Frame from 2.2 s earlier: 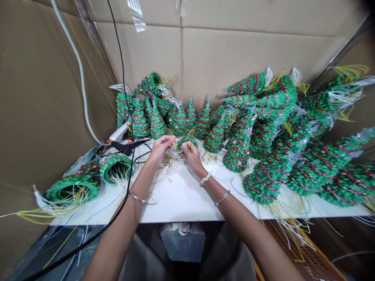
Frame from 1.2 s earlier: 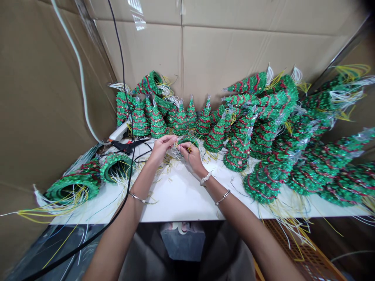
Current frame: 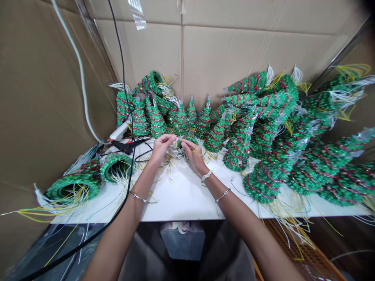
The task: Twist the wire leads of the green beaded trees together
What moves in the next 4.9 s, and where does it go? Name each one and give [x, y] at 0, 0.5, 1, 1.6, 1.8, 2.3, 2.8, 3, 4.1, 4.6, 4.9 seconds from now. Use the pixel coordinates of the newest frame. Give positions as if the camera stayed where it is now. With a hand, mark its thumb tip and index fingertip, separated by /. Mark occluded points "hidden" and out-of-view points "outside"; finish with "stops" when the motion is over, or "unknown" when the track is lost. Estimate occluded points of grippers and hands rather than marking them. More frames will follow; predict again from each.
left hand: [177, 137]/[176, 138] [178, 138]/[177, 138] [179, 138]/[176, 139] [173, 135]/[172, 136] [169, 134]/[168, 135] [186, 145]/[186, 145] [185, 142]/[184, 142] [183, 140]/[182, 140] [177, 138]/[175, 137] [174, 135]/[173, 137] [173, 135]/[170, 136]
right hand: [183, 143]/[178, 141] [180, 147]/[176, 140] [180, 147]/[176, 141] [183, 143]/[181, 144] [184, 144]/[182, 144] [184, 147]/[185, 152] unknown

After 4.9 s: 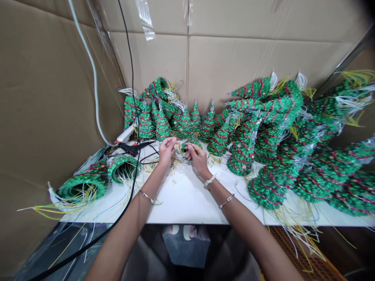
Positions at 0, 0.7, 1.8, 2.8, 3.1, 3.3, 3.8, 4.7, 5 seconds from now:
left hand: [177, 139]/[175, 140] [183, 142]/[182, 143] [184, 143]/[183, 143] [183, 142]/[182, 142] [183, 141]/[182, 142] [182, 141]/[181, 141] [181, 140]/[180, 140] [183, 142]/[182, 143] [184, 143]/[182, 144]
right hand: [190, 145]/[185, 145] [187, 147]/[182, 143] [190, 151]/[183, 144] [186, 153]/[186, 158] [186, 153]/[187, 157] [186, 151]/[186, 155] [185, 151]/[186, 155] [188, 149]/[184, 143] [189, 150]/[183, 145]

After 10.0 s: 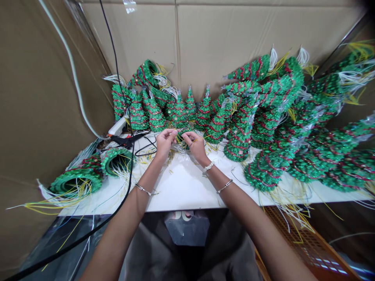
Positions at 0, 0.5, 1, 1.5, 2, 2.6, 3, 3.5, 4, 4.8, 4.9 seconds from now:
left hand: [178, 130]/[176, 132] [179, 131]/[177, 133] [174, 128]/[172, 130] [177, 130]/[177, 131] [177, 130]/[177, 131] [175, 130]/[176, 131] [177, 130]/[178, 131] [180, 132]/[180, 133] [171, 128]/[170, 131] [179, 132]/[179, 133] [178, 132]/[179, 133]

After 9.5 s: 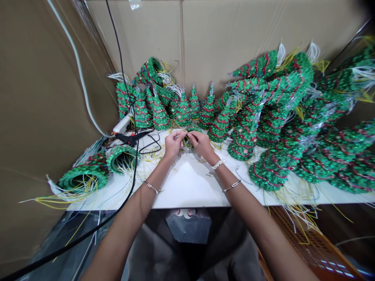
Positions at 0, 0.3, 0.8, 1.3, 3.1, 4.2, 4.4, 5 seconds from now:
right hand: [187, 134]/[185, 138] [189, 134]/[188, 137] [188, 134]/[186, 136] [186, 136]/[184, 137] [200, 144]/[190, 148] [189, 139]/[184, 134] [189, 139]/[185, 135] [185, 136]/[185, 143]

